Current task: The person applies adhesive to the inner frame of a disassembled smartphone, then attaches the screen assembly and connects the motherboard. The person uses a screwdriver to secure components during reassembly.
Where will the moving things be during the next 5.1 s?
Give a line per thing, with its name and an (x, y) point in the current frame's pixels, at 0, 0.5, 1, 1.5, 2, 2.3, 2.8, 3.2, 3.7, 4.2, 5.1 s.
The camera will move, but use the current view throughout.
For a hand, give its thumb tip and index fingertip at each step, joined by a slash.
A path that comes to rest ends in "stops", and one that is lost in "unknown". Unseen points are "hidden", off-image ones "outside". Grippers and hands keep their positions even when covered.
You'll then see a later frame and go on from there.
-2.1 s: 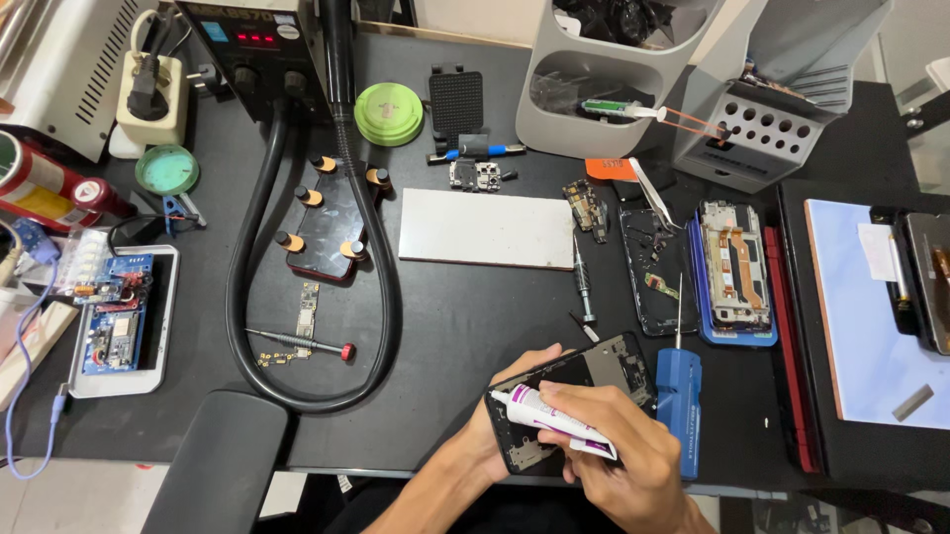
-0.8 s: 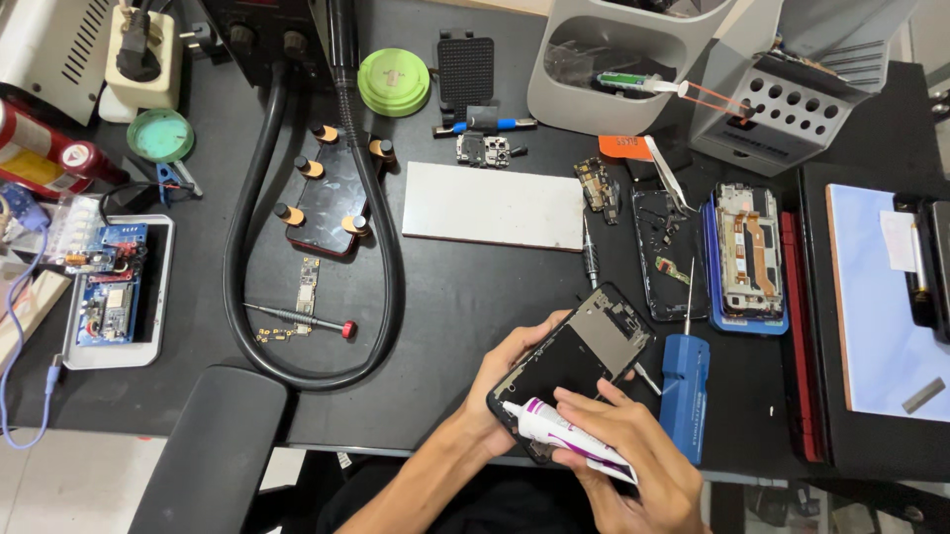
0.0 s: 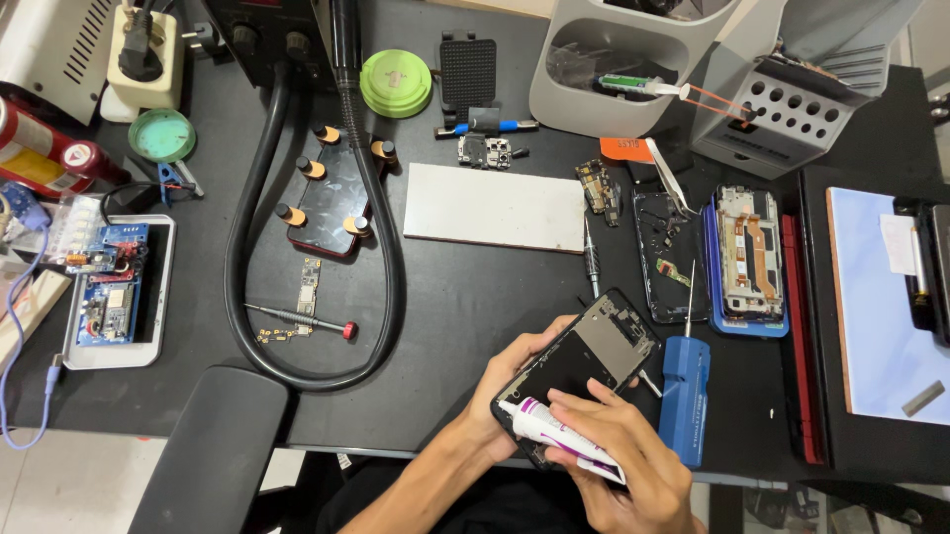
black smartphone frame: (576, 374) (577, 376) (577, 377) (569, 384) (582, 409) (583, 410) (582, 416) (582, 417) (582, 418) (579, 418) (572, 384)
white and purple glue tube: (561, 435) (565, 436) (568, 436) (680, 389) (706, 364) (699, 363) (695, 367) (694, 368) (693, 369) (689, 371) (561, 443)
left hand: (547, 334)/(594, 327) (551, 331)/(597, 321) (547, 335)/(591, 328) (544, 325)/(595, 339) (566, 338)/(624, 346) (566, 339)/(616, 352) (569, 349)/(613, 355) (568, 352)/(612, 359) (570, 349)/(614, 357) (568, 347)/(614, 357) (551, 337)/(587, 339)
right hand: (545, 445)/(563, 409) (549, 444)/(568, 407) (552, 441)/(570, 407) (670, 385)/(681, 369) (691, 365)/(713, 337) (685, 366)/(709, 339) (682, 367)/(704, 343) (682, 368)/(702, 345) (681, 370)/(701, 346) (678, 371)/(695, 347) (545, 447)/(557, 415)

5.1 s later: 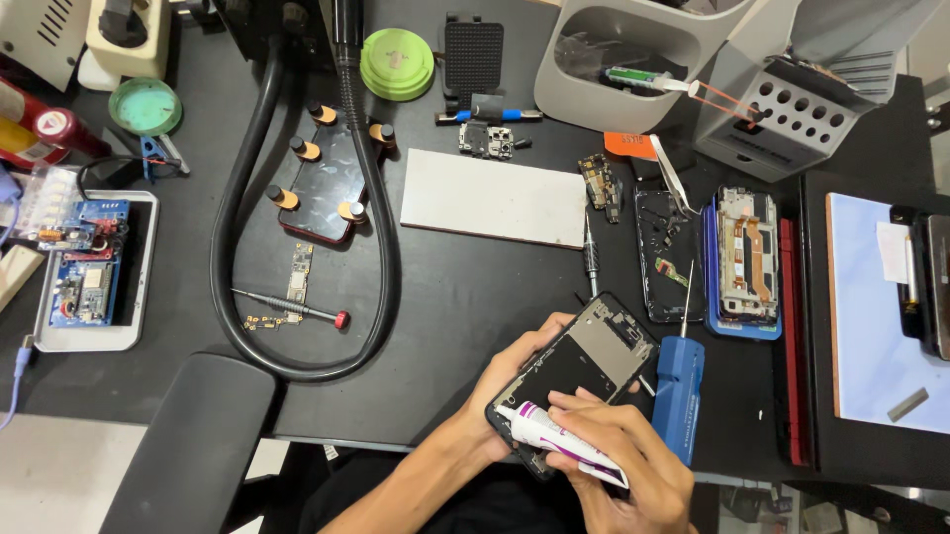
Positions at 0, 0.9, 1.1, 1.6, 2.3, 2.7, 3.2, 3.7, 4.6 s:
black smartphone frame: (572, 380) (574, 387) (575, 388) (577, 389) (577, 390) (577, 392) (579, 393) stops
white and purple glue tube: (561, 441) (571, 439) (576, 438) (577, 442) (581, 440) (585, 436) (594, 432) (607, 426) (603, 435)
right hand: (545, 443)/(558, 412) (554, 441)/(571, 409) (558, 438)/(575, 407) (560, 443)/(574, 411) (567, 438)/(583, 409) (572, 436)/(586, 408) (577, 435)/(597, 403) (593, 431)/(611, 397) (593, 436)/(604, 406)

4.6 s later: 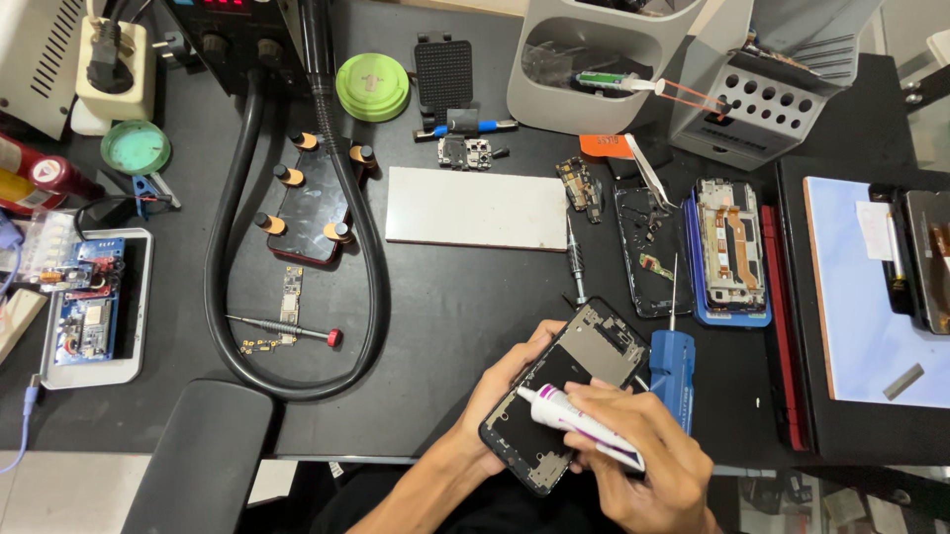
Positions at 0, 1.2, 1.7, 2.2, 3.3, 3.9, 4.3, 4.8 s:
black smartphone frame: (564, 392) (570, 417) stops
white and purple glue tube: (580, 426) (687, 372) (680, 370) (675, 373) (671, 375) (669, 379) stops
left hand: (540, 334)/(576, 333) (554, 345)/(600, 356) (555, 347)/(599, 355) (557, 345)/(600, 354) (557, 347)/(603, 353) (556, 340)/(608, 354) (554, 348)/(603, 356) (553, 347)/(600, 361)
right hand: (571, 427)/(579, 397) (670, 370)/(690, 345) (663, 366)/(683, 344) (655, 370)/(675, 348) (656, 375)/(674, 356) (652, 379)/(671, 358) stops

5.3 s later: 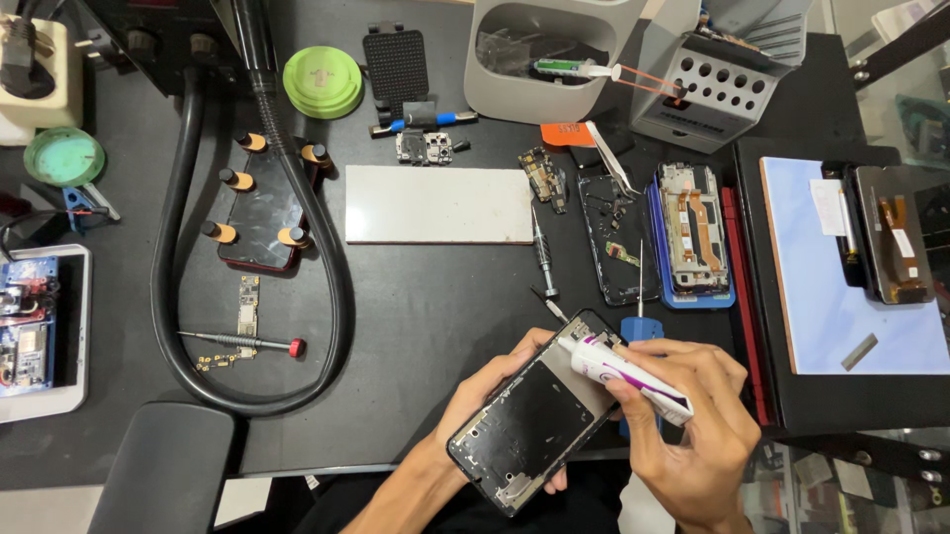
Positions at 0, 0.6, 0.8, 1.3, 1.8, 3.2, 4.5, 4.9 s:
black smartphone frame: (537, 412) (538, 414) (539, 414) (541, 399) (541, 398) (516, 368) (524, 382) (525, 385)
white and purple glue tube: (626, 377) (621, 384) (618, 386) (568, 422) (565, 418) (539, 384) (549, 391) (549, 395)
left hand: (520, 340)/(567, 352) (521, 343)/(568, 353) (522, 343)/(566, 353) (513, 336)/(553, 339) (511, 331)/(554, 339) (493, 302)/(538, 300) (499, 315)/(545, 309) (501, 318)/(544, 313)
right hand: (613, 376)/(631, 356) (605, 385)/(625, 362) (603, 388)/(623, 365) (556, 432)/(568, 397) (554, 424)/(566, 392) (531, 393)/(541, 357) (537, 399)/(549, 363) (538, 405)/(548, 370)

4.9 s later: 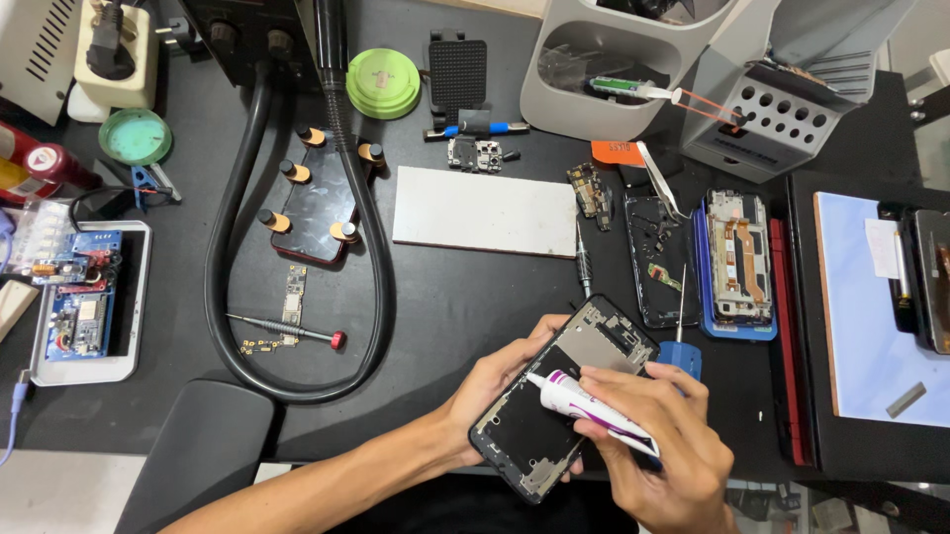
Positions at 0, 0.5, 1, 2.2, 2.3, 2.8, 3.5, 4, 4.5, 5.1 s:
black smartphone frame: (564, 398) (565, 401) (565, 402) (553, 415) stops
white and purple glue tube: (592, 409) (597, 411) (598, 411) (663, 391) (650, 394) (639, 395) (631, 399) (627, 402) (622, 407) (618, 411)
left hand: (544, 329)/(586, 327) (545, 333)/(587, 332) (545, 334)/(589, 334) (544, 348)/(614, 377) (543, 348)/(604, 366) (547, 352)/(601, 350) stops
right hand: (579, 419)/(593, 385) (583, 416)/(600, 385) (585, 418)/(598, 386) (645, 385)/(661, 365) (633, 393)/(650, 369) (622, 392)/(641, 368) (611, 396)/(630, 372) (609, 403)/(626, 379) (608, 407)/(623, 380) (601, 413)/(616, 383)

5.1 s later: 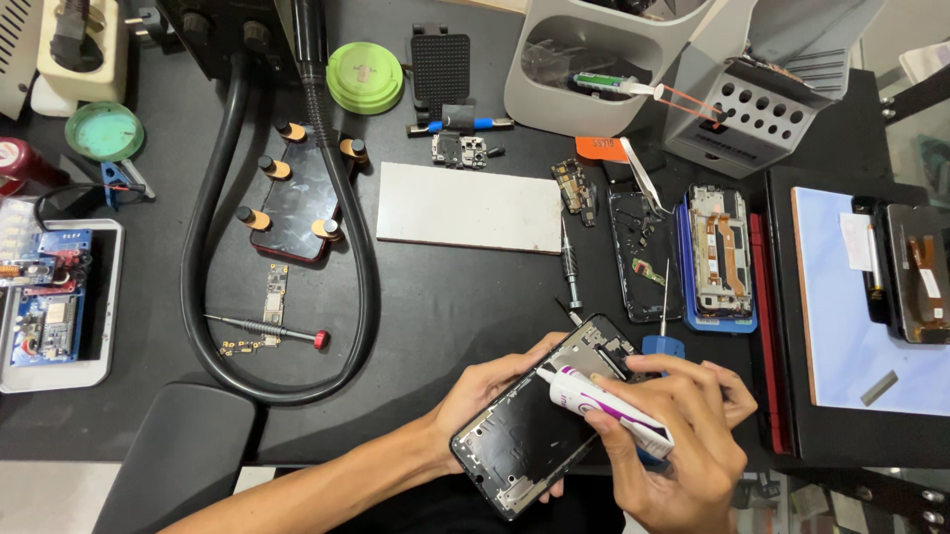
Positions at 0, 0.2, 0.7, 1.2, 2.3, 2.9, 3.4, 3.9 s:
black smartphone frame: (546, 417) (546, 417) (548, 418) (547, 418) (486, 353) (536, 362) (508, 357) (508, 357)
white and purple glue tube: (606, 408) (605, 408) (605, 411) (623, 405) (788, 385) (733, 404) (556, 329) (446, 283)
left hand: (538, 347)/(591, 344) (538, 348)/(592, 345) (539, 348)/(592, 345) (538, 347)/(589, 348) (559, 294)/(524, 313) (601, 348)/(579, 322) (583, 390)/(582, 324) (464, 316)/(477, 291)
right hand: (589, 410)/(603, 380) (588, 408)/(604, 381) (588, 410)/(604, 383) (606, 403)/(619, 380) (792, 398)/(784, 368) (734, 401)/(743, 411) (571, 348)/(560, 336) (510, 162)/(499, 137)

